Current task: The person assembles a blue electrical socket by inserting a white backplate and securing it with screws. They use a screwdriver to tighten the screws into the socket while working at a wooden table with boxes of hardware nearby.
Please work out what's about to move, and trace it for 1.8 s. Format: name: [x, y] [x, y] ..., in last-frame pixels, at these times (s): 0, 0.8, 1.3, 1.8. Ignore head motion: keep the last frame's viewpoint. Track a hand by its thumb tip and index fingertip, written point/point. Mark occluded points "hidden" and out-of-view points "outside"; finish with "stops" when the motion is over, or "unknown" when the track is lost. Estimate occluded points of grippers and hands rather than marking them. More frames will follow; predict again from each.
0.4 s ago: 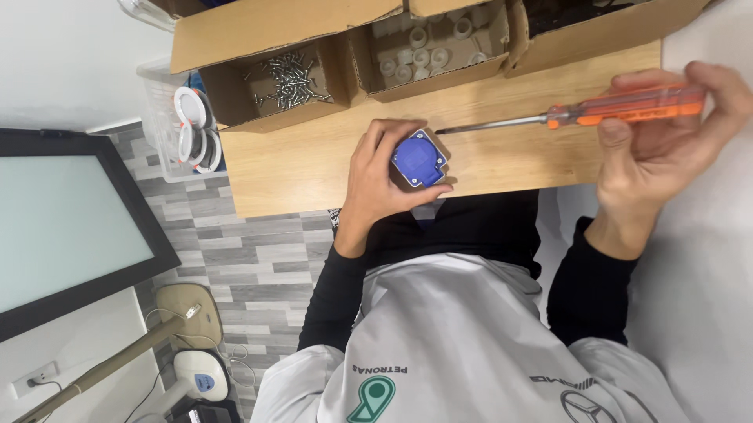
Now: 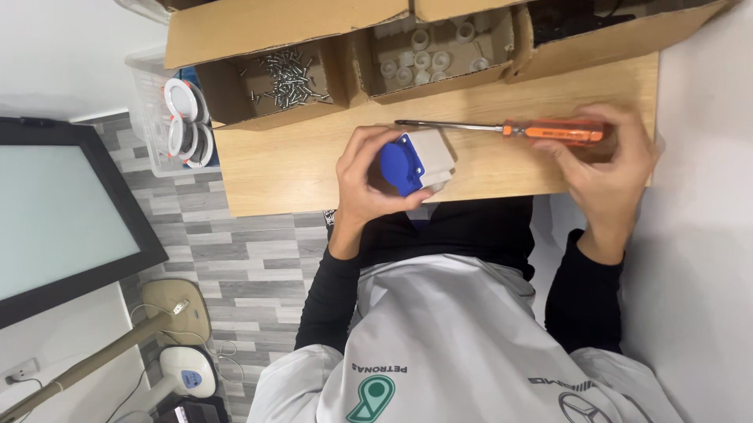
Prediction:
blue and white electrical socket: [416, 162] [413, 174] [416, 164] [402, 174]
orange-handled screwdriver: [504, 128] [477, 128] stops
left hand: [434, 192]/[402, 131] [425, 204]/[393, 147] [411, 188]/[383, 143] [414, 207]/[394, 147]
right hand: [533, 136]/[582, 116] [491, 155]/[498, 133] [444, 184]/[455, 128] [441, 207]/[440, 150]

